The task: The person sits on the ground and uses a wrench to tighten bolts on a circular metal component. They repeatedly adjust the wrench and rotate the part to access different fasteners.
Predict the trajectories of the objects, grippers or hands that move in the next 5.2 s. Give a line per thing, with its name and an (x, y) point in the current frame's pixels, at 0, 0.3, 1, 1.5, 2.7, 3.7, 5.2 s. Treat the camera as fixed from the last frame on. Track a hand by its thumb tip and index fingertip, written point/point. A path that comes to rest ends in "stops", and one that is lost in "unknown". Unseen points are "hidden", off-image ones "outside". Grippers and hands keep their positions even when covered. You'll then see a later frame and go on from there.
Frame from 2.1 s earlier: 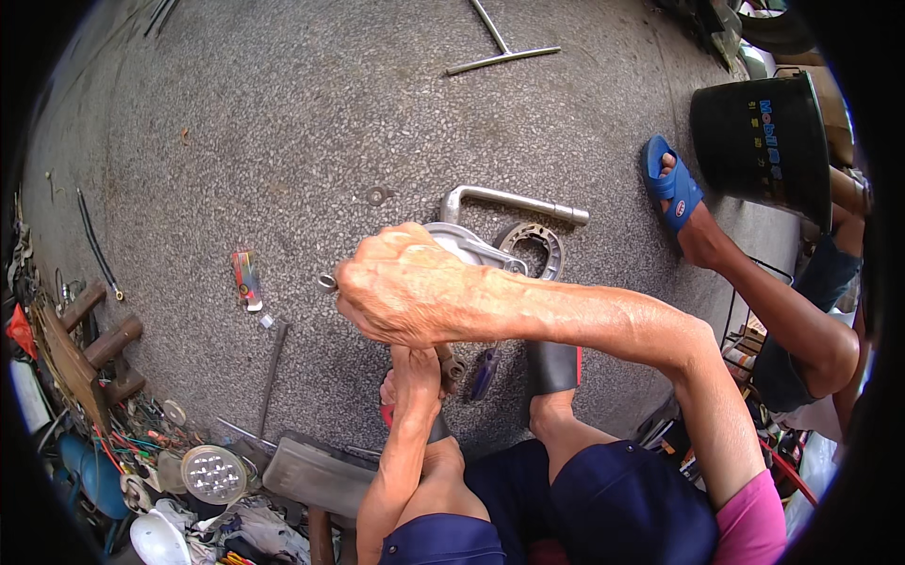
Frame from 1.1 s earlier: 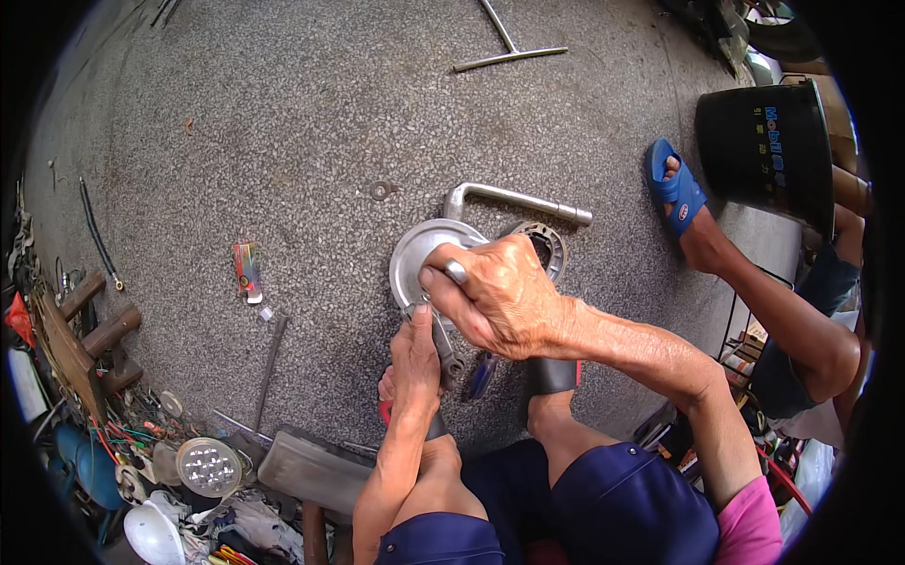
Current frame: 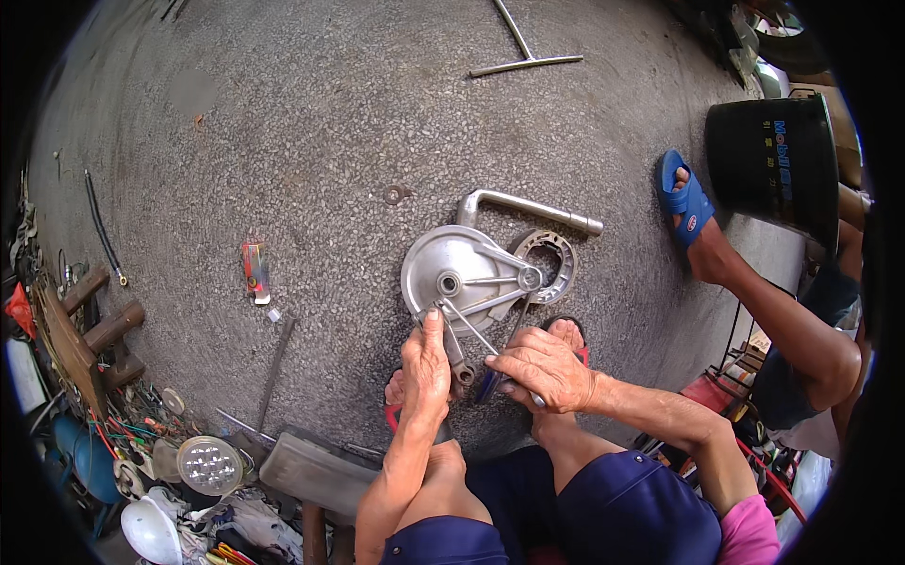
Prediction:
round silver brake plate with lever arm: (452, 275) (449, 279) (457, 264) (452, 262) (462, 286) stops
long silver combination wrench: (488, 347) (519, 220) (525, 255) (509, 240) (530, 295) (532, 350) (527, 346)
small silver ring wrench: hidden hidden (400, 316) hidden (424, 337) stops
left hand: (431, 310)/(454, 325) (434, 313)/(446, 324) (423, 308)/(427, 308) (427, 301)/(431, 303) (434, 343)/(426, 329) (465, 330)/(439, 334) (457, 332)/(437, 336)
right hand: (503, 382)/(490, 357) (496, 291)/(497, 260) (466, 308)/(460, 293) (467, 306)/(460, 301) (475, 328)/(468, 318) (538, 344)/(524, 340) (524, 377)/(527, 345)

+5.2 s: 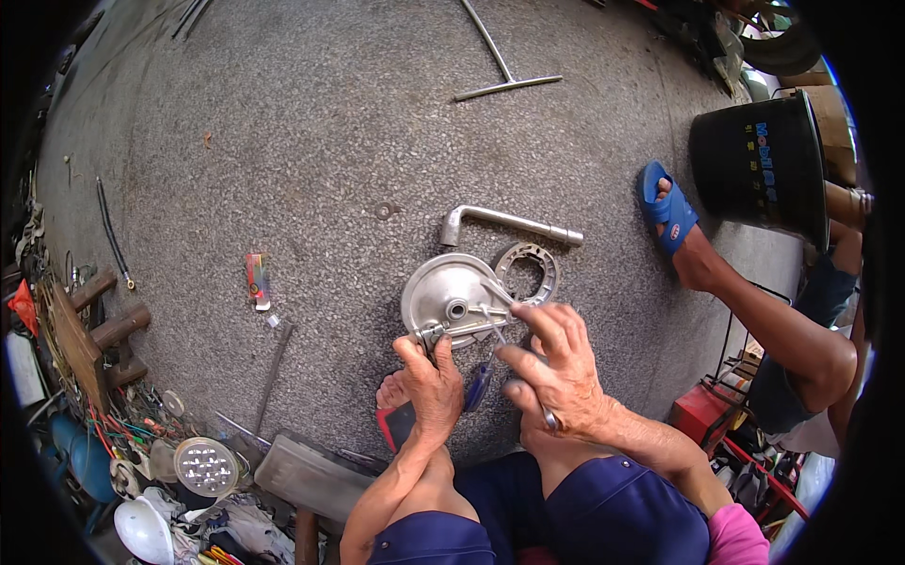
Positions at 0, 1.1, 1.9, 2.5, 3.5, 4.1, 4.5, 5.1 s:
round silver brake plate with lever arm: (452, 298) (457, 294) (455, 297) (445, 295) (457, 297) (457, 298) (457, 323) (456, 297)
long silver combination wrench: (508, 349) (528, 345) (506, 330) (461, 301) (496, 357) (496, 339) (413, 275) (504, 392)
right hand: (506, 379)/(507, 347) (458, 347)/(456, 321) (521, 307)/(502, 323) (454, 318)/(455, 302) (520, 390)/(502, 369) (515, 350)/(500, 341) (414, 291)/(439, 289) (508, 425)/(503, 403)

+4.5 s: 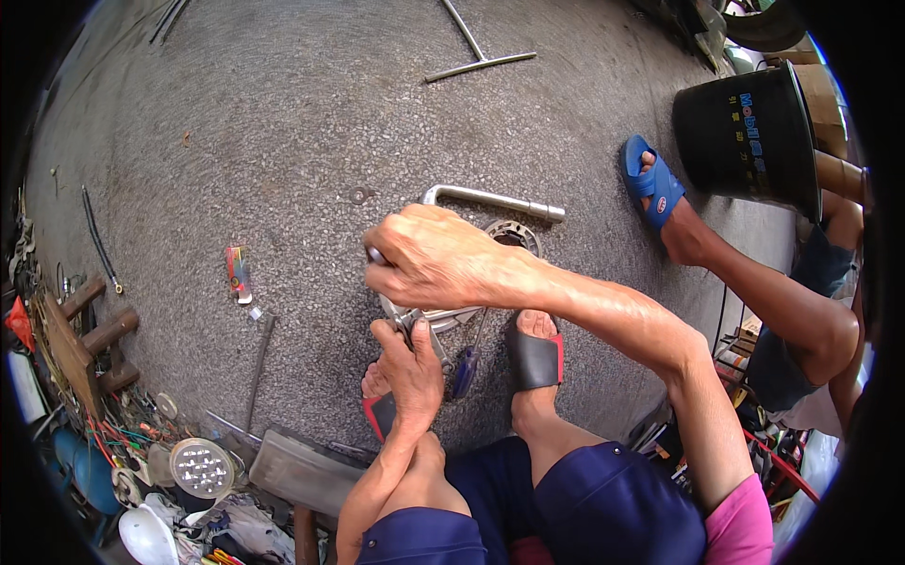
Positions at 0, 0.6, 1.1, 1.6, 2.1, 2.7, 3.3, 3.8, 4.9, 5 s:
round silver brake plate with lever arm: (431, 308) (430, 283) stops
long silver combination wrench: (378, 258) (486, 375) (502, 266) (489, 264) (516, 296) (507, 294) (519, 314) (500, 285) stops
left hand: (420, 320)/(400, 333) (417, 322)/(402, 330) (420, 321)/(402, 333) (419, 321)/(402, 333) (419, 320)/(403, 332) (419, 320)/(403, 330) (416, 319)/(401, 330) (418, 319)/(401, 330) (397, 326)/(390, 318) (398, 326)/(392, 319)
right hand: (379, 274)/(406, 271) (493, 409)/(485, 387) (441, 315)/(415, 290) (435, 327)/(425, 310) (458, 346)/(433, 313) (444, 335)/(434, 309) (458, 349)/(429, 309) (434, 331)/(418, 297) stops

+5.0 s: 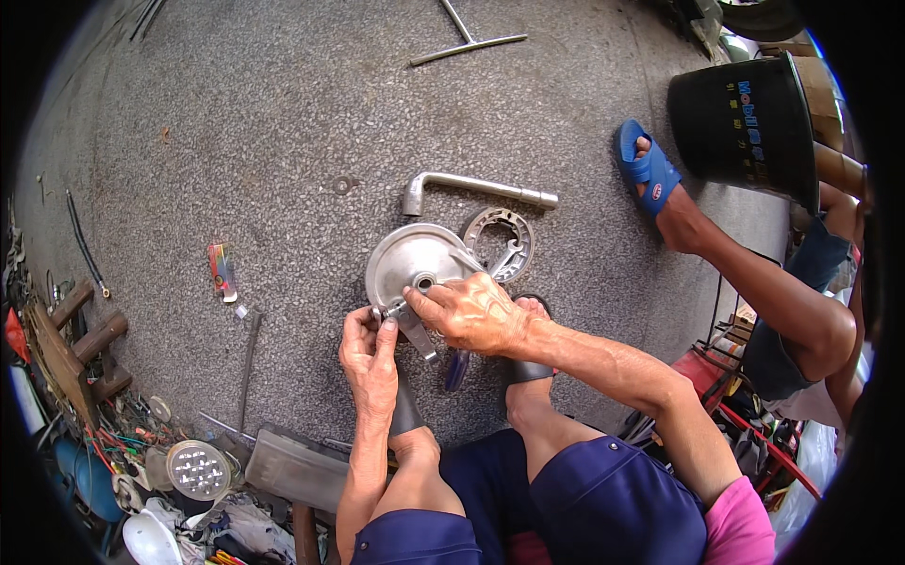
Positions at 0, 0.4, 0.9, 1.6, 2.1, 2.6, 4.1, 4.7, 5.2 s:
round silver brake plate with lever arm: (420, 270) (419, 271) (418, 272) (419, 273) (419, 273) (419, 278) (419, 274) (399, 273) (401, 282)
long silver combination wrench: (496, 271) (495, 270) (495, 274) (498, 283) (495, 282) (492, 219) (465, 261) (486, 231) (504, 204)
small silver ring wrench: (376, 316) (368, 317) (368, 321) (360, 325) (355, 323) (305, 332) hidden hidden hidden
small steel bolt: (392, 311) (388, 310) (389, 311) (389, 314) (382, 321) (326, 315) hidden hidden hidden
left hand: (390, 319)/(383, 311) (382, 318)/(380, 319) (381, 317)/(379, 322) (381, 320)/(378, 319) (375, 324)/(376, 322) (320, 323)/(323, 326) (407, 321)/(390, 306) (372, 310)/(361, 291) (370, 322)/(360, 327)
right hand: (432, 319)/(415, 292) (433, 319)/(422, 301) (433, 320)/(419, 300) (431, 323)/(418, 302) (433, 327)/(428, 309) (390, 216)/(402, 205) (457, 274)/(478, 257) (452, 267)/(472, 256) (480, 206)/(504, 207)

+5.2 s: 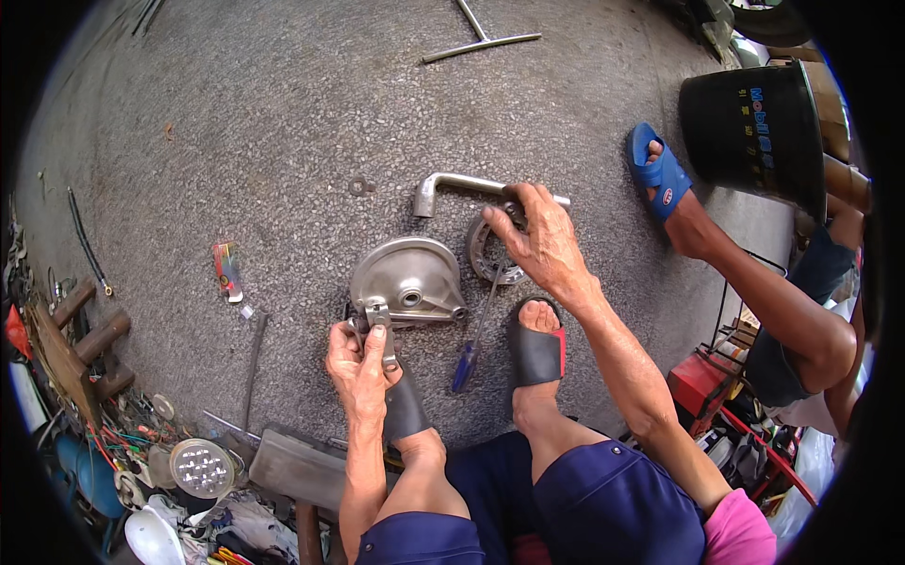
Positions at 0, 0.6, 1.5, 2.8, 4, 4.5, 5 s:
round silver brake plate with lever arm: (407, 285) (395, 269) (392, 273) (370, 303) (379, 338) stops
long silver combination wrench: (512, 206) (536, 216) stops
small silver ring wrench: hidden (328, 318) (342, 329) (323, 368) (334, 385) (340, 396) (341, 407)
blue-handled screwdriver: (470, 343) (470, 334) (441, 335) (479, 318) (412, 315) (420, 322) (421, 323)
left hand: (376, 326)/(366, 331) (351, 307)/(351, 312) (356, 316)/(362, 322) (336, 354)/(338, 368) (346, 374)/(351, 379) (343, 376)/(358, 384) (347, 383)/(363, 393)
right hand: (488, 209)/(512, 209) (463, 341)/(483, 334) (444, 351)/(460, 347) (485, 331)/(499, 316) (419, 320)/(449, 303) (423, 330)/(451, 314) (421, 331)/(448, 315)

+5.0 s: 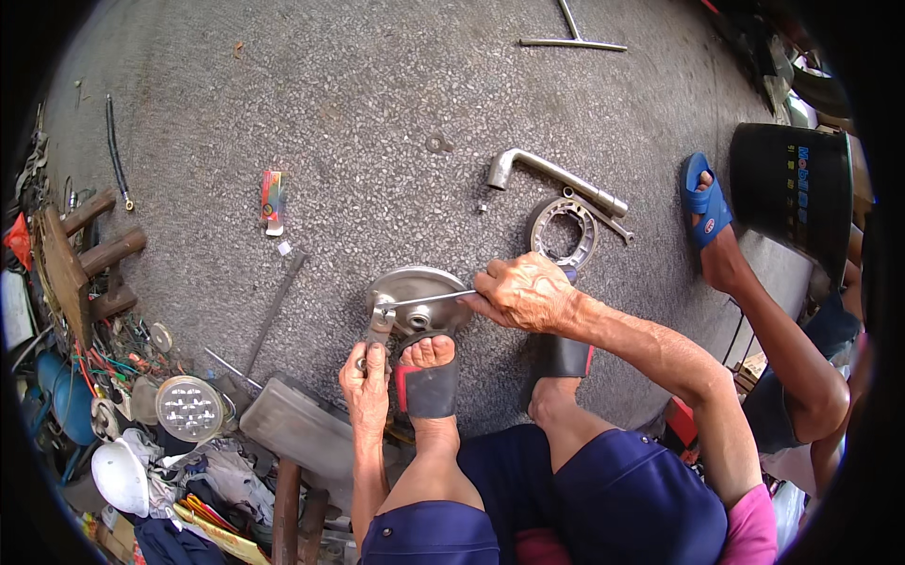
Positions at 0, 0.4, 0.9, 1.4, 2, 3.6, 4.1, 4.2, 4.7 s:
small silver ring wrench: (362, 366) (357, 366) (355, 367) (355, 360) (355, 369) (350, 344) (359, 352) (360, 350) (357, 367)
blue-handled screwdriver: (475, 292) (474, 293) (474, 297) (482, 301) (477, 300) (465, 305) (460, 344) (458, 341) (459, 334)
left hand: (376, 342)/(387, 356) (377, 345)/(385, 359) (382, 348)/(388, 352) (381, 345)/(383, 333) (382, 352)/(389, 359) (383, 339)/(380, 328) (386, 340)/(385, 343) (388, 343)/(386, 344) (386, 349)/(385, 357)
right hand: (468, 302)/(497, 291) (467, 304)/(494, 292) (465, 308)/(492, 296) (476, 312)/(501, 300) (467, 313)/(493, 302) (457, 314)/(483, 304) (472, 360)/(482, 352) (463, 355)/(479, 350) (479, 348)/(483, 343)

